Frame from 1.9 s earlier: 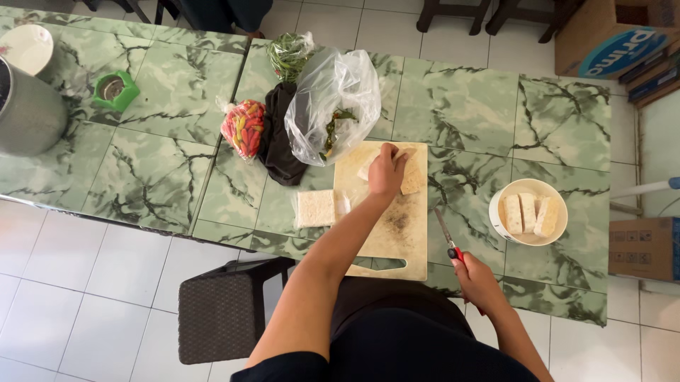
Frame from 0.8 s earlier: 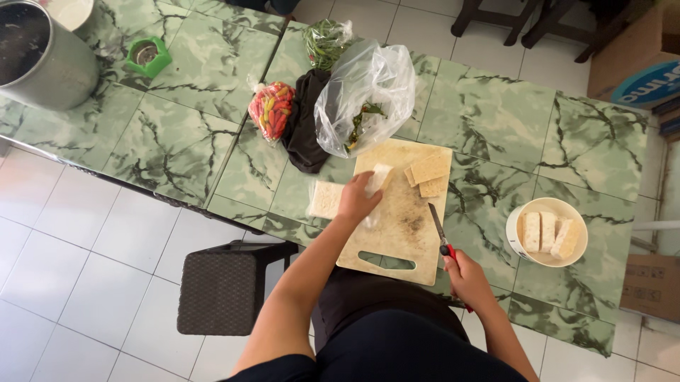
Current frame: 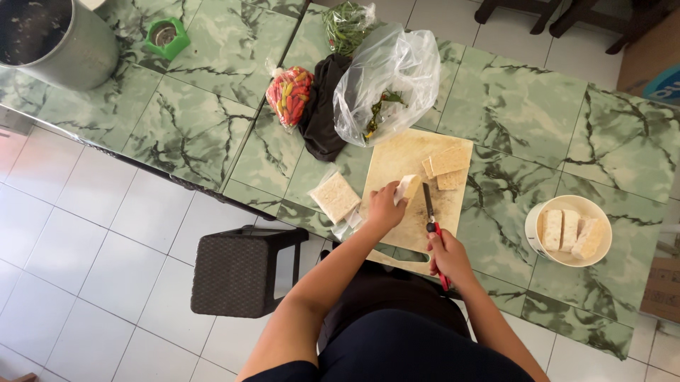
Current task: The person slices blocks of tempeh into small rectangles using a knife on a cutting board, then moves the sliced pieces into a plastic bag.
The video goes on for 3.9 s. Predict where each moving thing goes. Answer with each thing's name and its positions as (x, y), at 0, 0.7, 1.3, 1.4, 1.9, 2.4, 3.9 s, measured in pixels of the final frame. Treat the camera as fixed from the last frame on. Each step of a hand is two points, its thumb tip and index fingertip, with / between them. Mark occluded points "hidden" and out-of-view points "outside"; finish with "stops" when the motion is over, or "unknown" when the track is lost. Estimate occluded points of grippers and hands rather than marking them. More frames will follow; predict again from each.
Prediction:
red-handled knife: (432, 226) (428, 220) (424, 215) (424, 215) (440, 218) (435, 222) (421, 218)
left hand: (404, 201)/(397, 184) (404, 192)/(395, 167) (409, 192)/(404, 172) (409, 192)/(404, 173) (405, 206)/(416, 193) (419, 194)/(411, 176) (410, 191)/(403, 183)
right hand: (431, 235)/(429, 244) (426, 232)/(427, 236) (423, 224)/(428, 225) (423, 224)/(428, 225) (437, 227)/(439, 228) (433, 230)/(433, 232) (424, 231)/(429, 231)

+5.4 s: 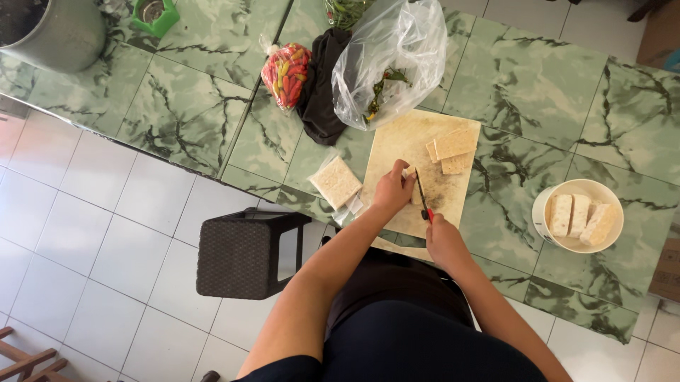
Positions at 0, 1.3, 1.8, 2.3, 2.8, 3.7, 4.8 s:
red-handled knife: (426, 210) (424, 207) (424, 212) (429, 226) (428, 208) (429, 219) (445, 173)
right hand: (427, 223)/(434, 224) (425, 219)/(432, 219) (425, 224)/(431, 225) (431, 238)/(437, 238) (430, 221)/(435, 222) (431, 231)/(436, 234) (425, 186)/(442, 178)

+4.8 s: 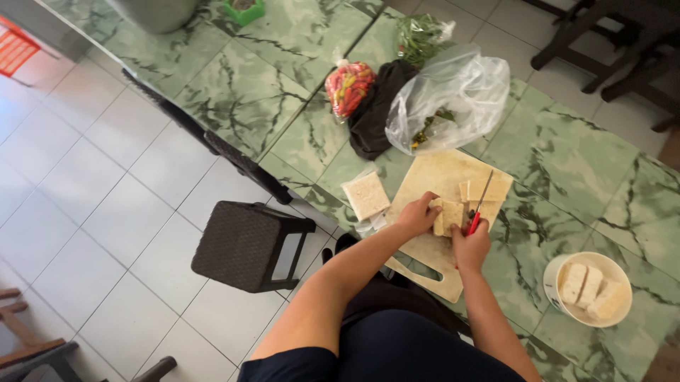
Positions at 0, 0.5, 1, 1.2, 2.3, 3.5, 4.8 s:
red-handled knife: (475, 216) (494, 221) (503, 217) (461, 236) (450, 238) (448, 242) (447, 243)
thin tempeh slice: (453, 216) (470, 215) (492, 198) stops
right hand: (453, 224)/(470, 221) (472, 227)/(490, 223) (488, 220)/(497, 228) (458, 248)/(459, 245) (449, 251)/(455, 250) (447, 254)/(452, 257) (447, 255)/(452, 255)

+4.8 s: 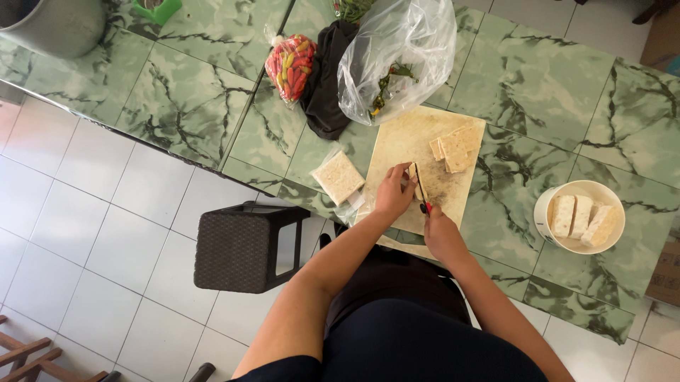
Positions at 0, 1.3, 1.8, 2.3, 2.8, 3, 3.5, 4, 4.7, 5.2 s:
red-handled knife: (425, 205) (426, 206) (426, 208) (422, 203) (423, 213) (422, 209) (426, 216) (440, 237) (431, 210) (429, 208)
right hand: (427, 217)/(432, 215) (427, 219)/(433, 218) (428, 221)/(433, 219) (426, 216)/(430, 214) (426, 226)/(431, 222) (424, 222)/(430, 220) (432, 229)/(436, 228) (442, 250)/(449, 249) (434, 223)/(439, 222) (434, 218)/(439, 219)

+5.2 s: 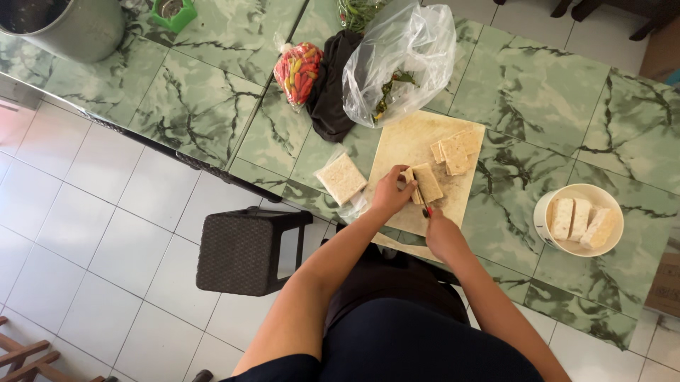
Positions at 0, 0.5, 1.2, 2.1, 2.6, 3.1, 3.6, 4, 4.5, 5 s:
red-handled knife: (426, 210) (438, 187) (439, 172) (463, 162) (447, 181) (424, 179) (424, 177) (425, 174) (440, 186) (432, 208)
thin tempeh slice: (428, 183) (425, 181) (425, 179) (449, 156) stops
left hand: (415, 183)/(407, 167) (408, 180)/(401, 164) (398, 180)/(391, 164) (397, 190)/(401, 173) (405, 182)/(398, 178) (411, 191)/(402, 172) (410, 186)/(401, 169) (408, 184)/(403, 168) (411, 188)/(409, 170) (418, 184)/(413, 169)
right hand: (431, 219)/(436, 221) (434, 197)/(442, 188) (429, 189)/(439, 177) (457, 177)/(465, 162) (437, 194)/(444, 184) (416, 196)/(419, 183) (414, 192)/(418, 182) (410, 192)/(421, 178) (430, 199)/(435, 192) (433, 222)/(435, 209)

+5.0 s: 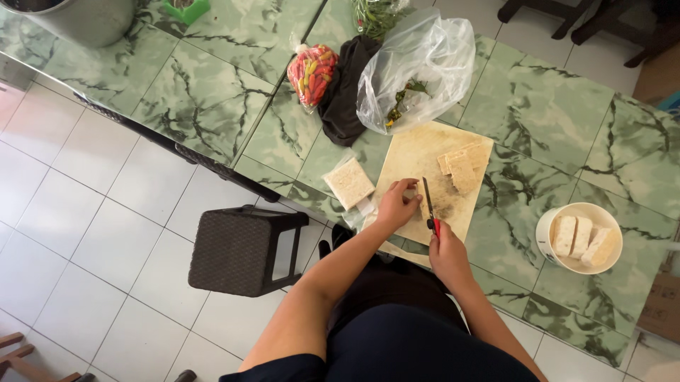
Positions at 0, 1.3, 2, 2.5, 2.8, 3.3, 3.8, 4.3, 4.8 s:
right hand: (433, 235)/(436, 222) (429, 229)/(434, 226) (433, 238)/(438, 234) (430, 234)/(435, 230) (431, 239)/(435, 236) (431, 243)/(436, 241) (428, 241)/(432, 238) stops

